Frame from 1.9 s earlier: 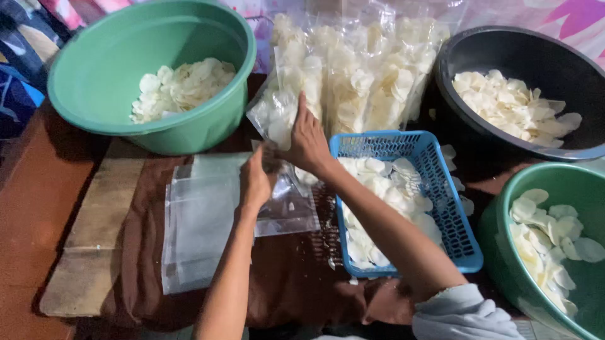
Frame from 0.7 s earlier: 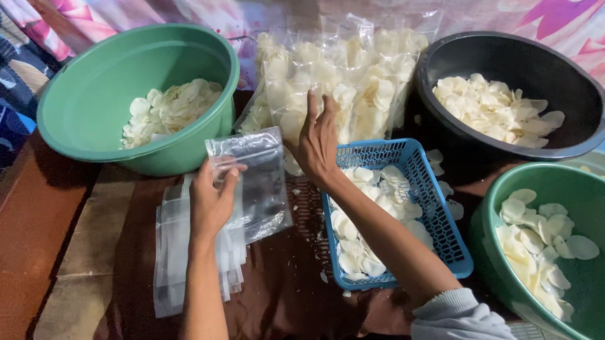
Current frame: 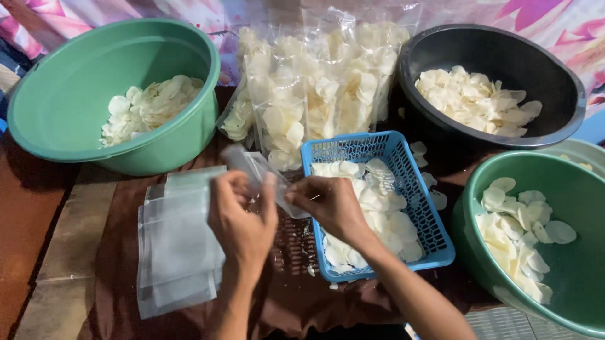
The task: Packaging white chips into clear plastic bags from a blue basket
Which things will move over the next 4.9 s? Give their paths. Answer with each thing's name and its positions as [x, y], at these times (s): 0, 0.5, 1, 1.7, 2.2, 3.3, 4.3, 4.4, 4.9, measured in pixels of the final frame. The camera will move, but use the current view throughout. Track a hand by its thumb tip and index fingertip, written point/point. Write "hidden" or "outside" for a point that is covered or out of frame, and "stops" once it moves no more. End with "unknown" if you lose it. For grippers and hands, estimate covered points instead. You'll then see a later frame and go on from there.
clear plastic zip bag: [265, 179] [280, 179] [283, 159] [343, 193] [340, 220] [292, 180] [299, 170] [298, 169] [293, 169]
white round chip: hidden hidden hidden hidden hidden hidden hidden [348, 153] [322, 140]
left hand: [274, 175]/[248, 176] [286, 223]/[278, 209] [296, 210]/[299, 208] [362, 245]/[358, 255] [299, 257]/[344, 172] [309, 207]/[273, 165] [299, 196]/[268, 159] [298, 197]/[267, 159] [300, 190]/[264, 161]
right hand: [289, 201]/[289, 195] [290, 220]/[296, 221] [316, 218]/[310, 195] [307, 161]/[314, 129] [330, 207]/[294, 199] [385, 180]/[384, 166] [350, 165]/[346, 162] [341, 155]/[344, 155] [332, 131]/[332, 123]

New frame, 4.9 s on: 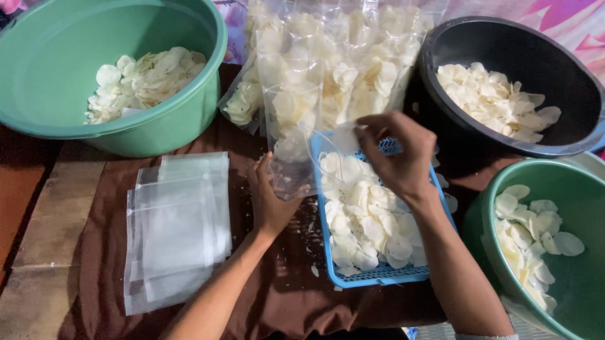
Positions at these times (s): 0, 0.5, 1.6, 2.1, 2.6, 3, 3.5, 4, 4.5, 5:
white round chip: [345, 138] [284, 185] [289, 185] hidden hidden hidden hidden hidden hidden hidden
white round chip: hidden hidden hidden hidden hidden hidden hidden [359, 128] [340, 142] hidden
right hand: [357, 128]/[358, 120] [346, 158]/[337, 144] [386, 114]/[383, 120] [355, 146]/[354, 144] [356, 135]/[354, 132] [355, 124]/[348, 121] [355, 177]/[353, 168] [368, 120]/[367, 107] [344, 134]/[345, 131] [347, 179]/[351, 170]

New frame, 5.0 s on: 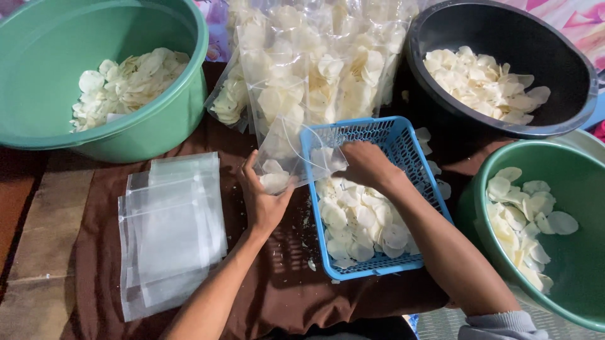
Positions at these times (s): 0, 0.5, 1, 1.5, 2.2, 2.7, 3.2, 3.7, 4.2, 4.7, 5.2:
clear plastic zip bag: [295, 156] [290, 157] [292, 156] [295, 155] [292, 157] [251, 161] [287, 155] [293, 158] stops
left hand: [297, 182]/[260, 152] [297, 180]/[259, 152] [298, 180]/[259, 152] [293, 184]/[260, 152] [299, 181]/[259, 152] [291, 180]/[246, 149] [301, 183]/[266, 148] stops
right hand: [339, 172]/[343, 163] [356, 108]/[354, 92] [331, 129]/[329, 115] [318, 184]/[327, 169] [334, 121]/[336, 113] [331, 165]/[329, 149] [344, 117]/[352, 85] [346, 110]/[338, 99] [343, 163]/[338, 158] [364, 112]/[380, 108] [342, 148]/[342, 145]

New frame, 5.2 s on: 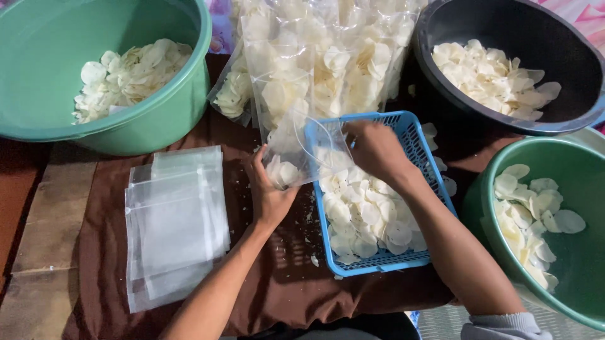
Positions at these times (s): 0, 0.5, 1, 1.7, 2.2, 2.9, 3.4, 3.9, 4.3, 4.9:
right hand: [346, 143]/[347, 139] [353, 156]/[342, 138] [339, 127]/[345, 100] [349, 137]/[346, 137] [330, 178]/[329, 176] [338, 121]/[342, 119] [340, 175]/[342, 153] [333, 176]/[345, 138] [377, 230]/[365, 177] [354, 147]/[353, 151]

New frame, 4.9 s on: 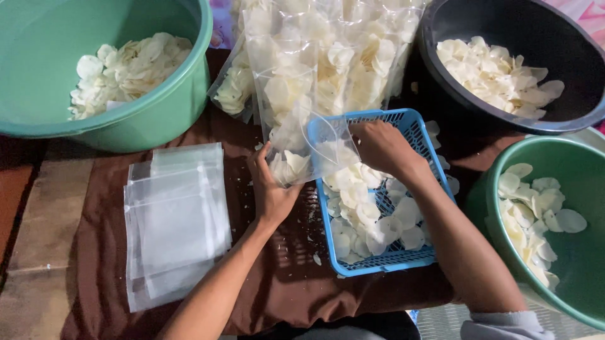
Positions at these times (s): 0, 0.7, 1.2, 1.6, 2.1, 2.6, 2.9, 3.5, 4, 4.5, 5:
right hand: [357, 145]/[356, 149] [356, 146]/[347, 130] [347, 119]/[355, 71] [348, 133]/[341, 120] [337, 167]/[335, 147] [336, 127]/[340, 83] [362, 100]/[342, 91] [333, 185]/[336, 163] [341, 124]/[339, 84] [327, 184]/[331, 163] [356, 104]/[377, 66]

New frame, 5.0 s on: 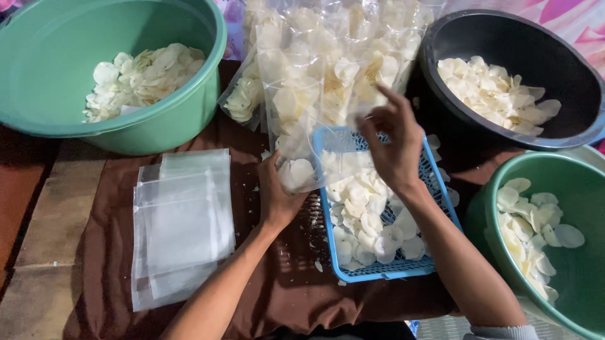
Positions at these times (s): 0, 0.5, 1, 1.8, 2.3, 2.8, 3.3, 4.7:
clear plastic zip bag: [308, 156] [305, 157] [309, 155] [311, 155] [305, 155] [294, 161] [307, 159] [310, 158]
right hand: [360, 119]/[380, 84] [350, 120]/[347, 120] [347, 172]/[348, 171] [359, 127]/[351, 122] [354, 121]/[347, 118] [344, 183]/[339, 171] [343, 185]/[340, 164] [330, 188]/[337, 173]

